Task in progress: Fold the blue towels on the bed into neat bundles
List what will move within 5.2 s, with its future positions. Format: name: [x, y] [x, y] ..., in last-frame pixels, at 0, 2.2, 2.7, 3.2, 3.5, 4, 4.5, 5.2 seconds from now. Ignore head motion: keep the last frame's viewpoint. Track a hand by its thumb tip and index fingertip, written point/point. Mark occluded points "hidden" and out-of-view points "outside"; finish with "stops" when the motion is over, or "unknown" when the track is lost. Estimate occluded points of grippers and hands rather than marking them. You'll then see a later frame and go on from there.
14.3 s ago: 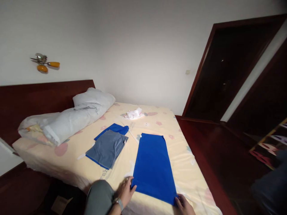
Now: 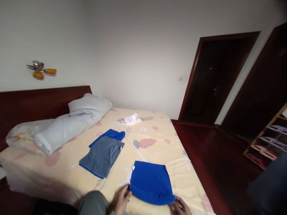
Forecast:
bright blue towel: [151, 183] [153, 195] [152, 195] [152, 200] [152, 202] [153, 203] [152, 197] [155, 201]
left hand: [132, 191]/[132, 186] [133, 201]/[131, 189] [132, 192]/[130, 197] [132, 193]/[129, 194] [132, 193]/[130, 193] [128, 199]/[132, 192] [134, 193]/[133, 191] [131, 190]/[130, 186]

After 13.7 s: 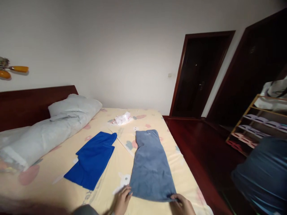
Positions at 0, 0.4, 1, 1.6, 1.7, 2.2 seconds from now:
gray-blue towel: [151, 165] [150, 171] stops
left hand: [132, 193]/[135, 193] [126, 203]/[130, 202] [129, 201]/[129, 208] [130, 200]/[131, 204] [129, 200]/[130, 204] [129, 201]/[132, 200]

